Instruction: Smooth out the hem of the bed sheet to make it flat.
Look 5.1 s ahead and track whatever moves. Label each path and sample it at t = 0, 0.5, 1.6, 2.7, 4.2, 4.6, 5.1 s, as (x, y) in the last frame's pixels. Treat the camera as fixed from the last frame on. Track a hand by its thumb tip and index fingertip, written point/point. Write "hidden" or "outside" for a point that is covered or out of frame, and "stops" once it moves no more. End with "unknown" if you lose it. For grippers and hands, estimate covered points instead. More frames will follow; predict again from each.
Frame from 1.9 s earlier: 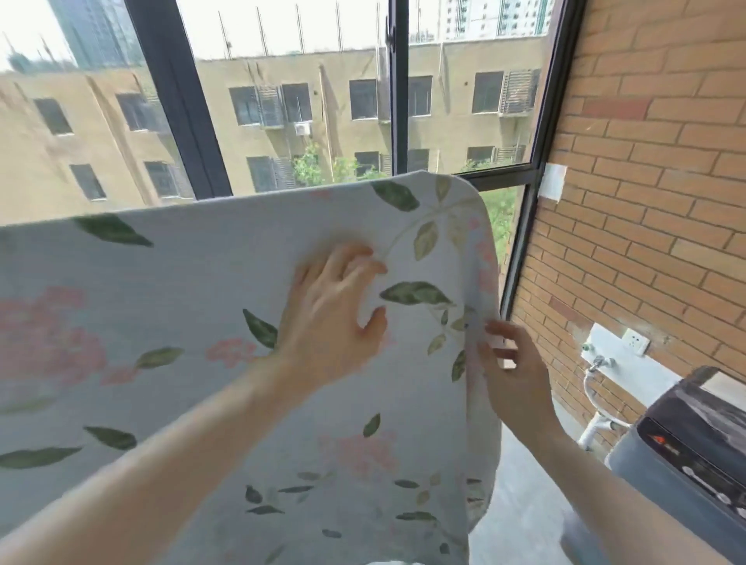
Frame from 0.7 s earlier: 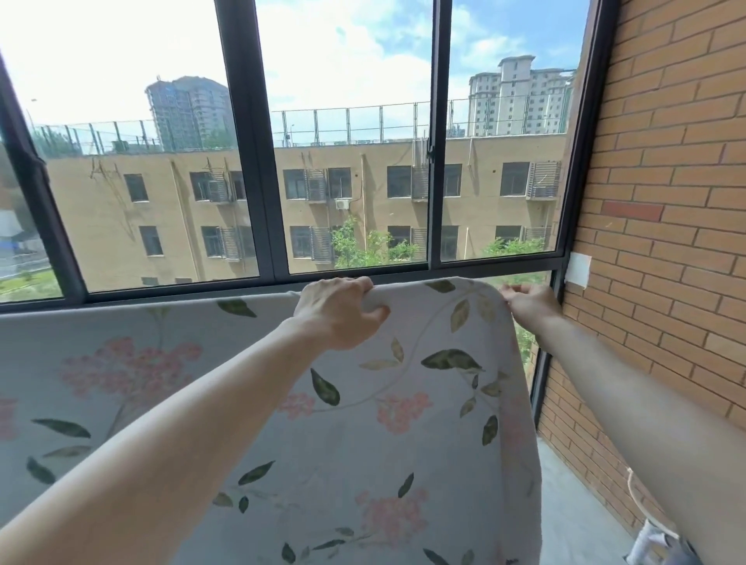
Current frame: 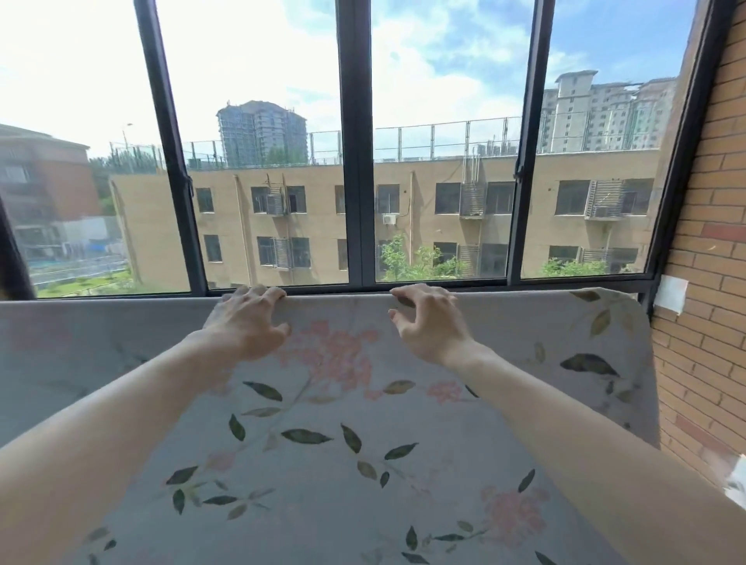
floral bed sheet: (332, 425) (269, 427) (190, 437) (217, 438) (342, 407) (332, 393) (317, 395)
left hand: (291, 323)/(283, 289) (46, 350)/(50, 296) outside outside (326, 284)/(298, 296) (323, 267)/(299, 279) (330, 269)/(309, 279)
right hand: (391, 310)/(393, 291) (206, 315)/(221, 290) (36, 310)/(94, 313) (89, 299)/(121, 303) (484, 280)/(477, 290) (463, 255)/(457, 266) (455, 255)/(455, 268)

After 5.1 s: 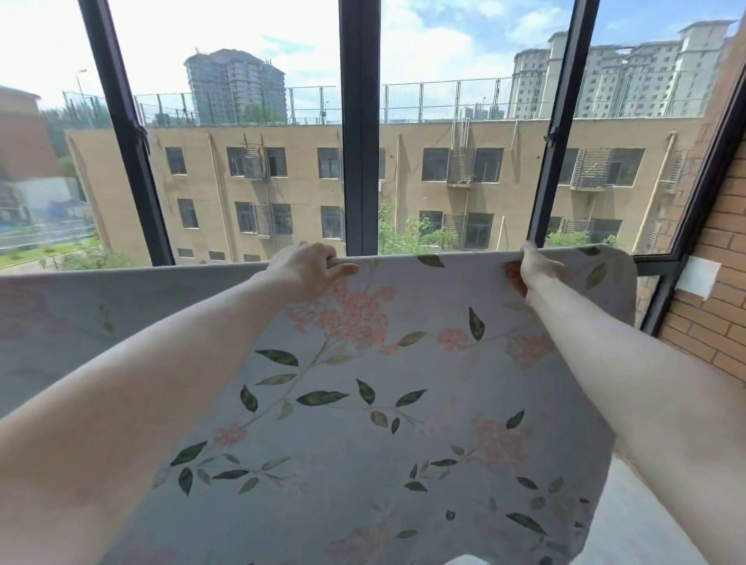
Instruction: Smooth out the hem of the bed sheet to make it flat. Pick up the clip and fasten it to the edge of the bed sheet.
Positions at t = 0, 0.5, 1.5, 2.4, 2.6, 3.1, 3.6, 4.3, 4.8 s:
floral bed sheet: (326, 408) (333, 398) (388, 405) stops
left hand: (357, 265)/(326, 278) (376, 273)/(348, 279) outside/(616, 519) outside outside outside outside outside outside
right hand: (521, 244)/(519, 260) (522, 260)/(517, 280) outside unknown

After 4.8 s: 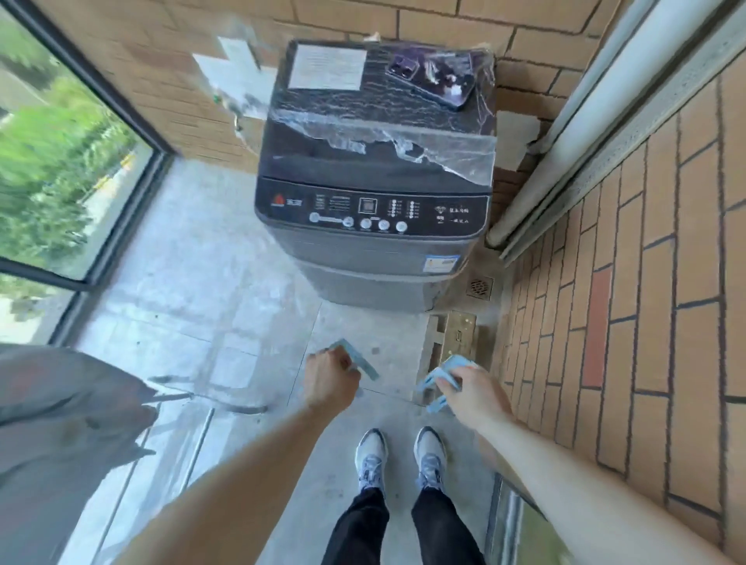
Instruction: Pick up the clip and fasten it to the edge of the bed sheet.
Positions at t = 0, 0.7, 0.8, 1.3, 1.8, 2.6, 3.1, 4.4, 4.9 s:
large light blue clip: (444, 381) (198, 430) (111, 460) hidden hidden hidden hidden hidden hidden
large light blue clip: (352, 360) outside outside hidden hidden hidden hidden hidden hidden
left hand: (347, 375)/(350, 379) outside outside unknown
right hand: (441, 377)/(445, 389) (130, 464)/(179, 451) outside/(45, 498) unknown

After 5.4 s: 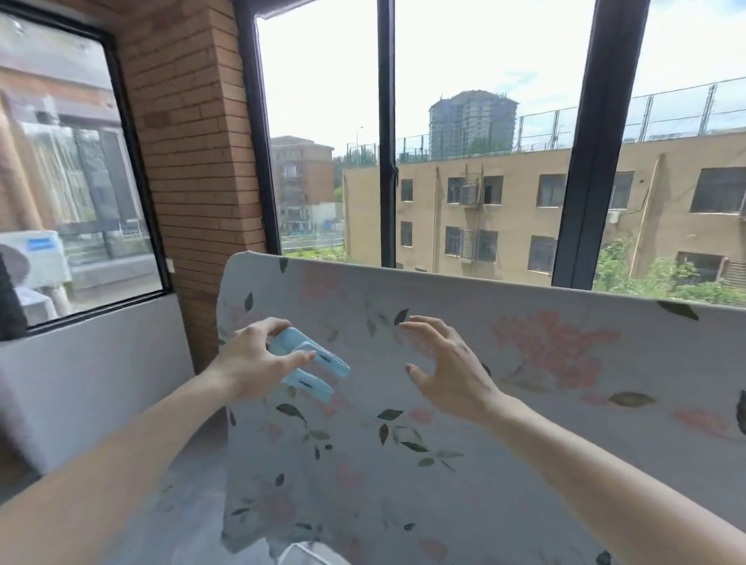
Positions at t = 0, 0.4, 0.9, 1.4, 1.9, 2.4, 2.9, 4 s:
large light blue clip: (307, 360) (241, 327) (205, 276) (183, 251) (188, 250) (199, 259) (204, 259) (201, 252)
left hand: (312, 349)/(293, 324) (243, 320)/(228, 300) (204, 267)/(193, 252) (182, 243)/(178, 228) (186, 243)/(186, 231) (200, 250)/(198, 244) (204, 248)/(203, 243) (240, 276)/(254, 247)
right hand: (409, 367)/(403, 324) (335, 332)/(330, 300) (286, 289)/(283, 262) (258, 267)/(259, 246) (269, 261)/(275, 262) (270, 261)/(274, 266) (270, 259)/(274, 265) (293, 268)/(301, 259)

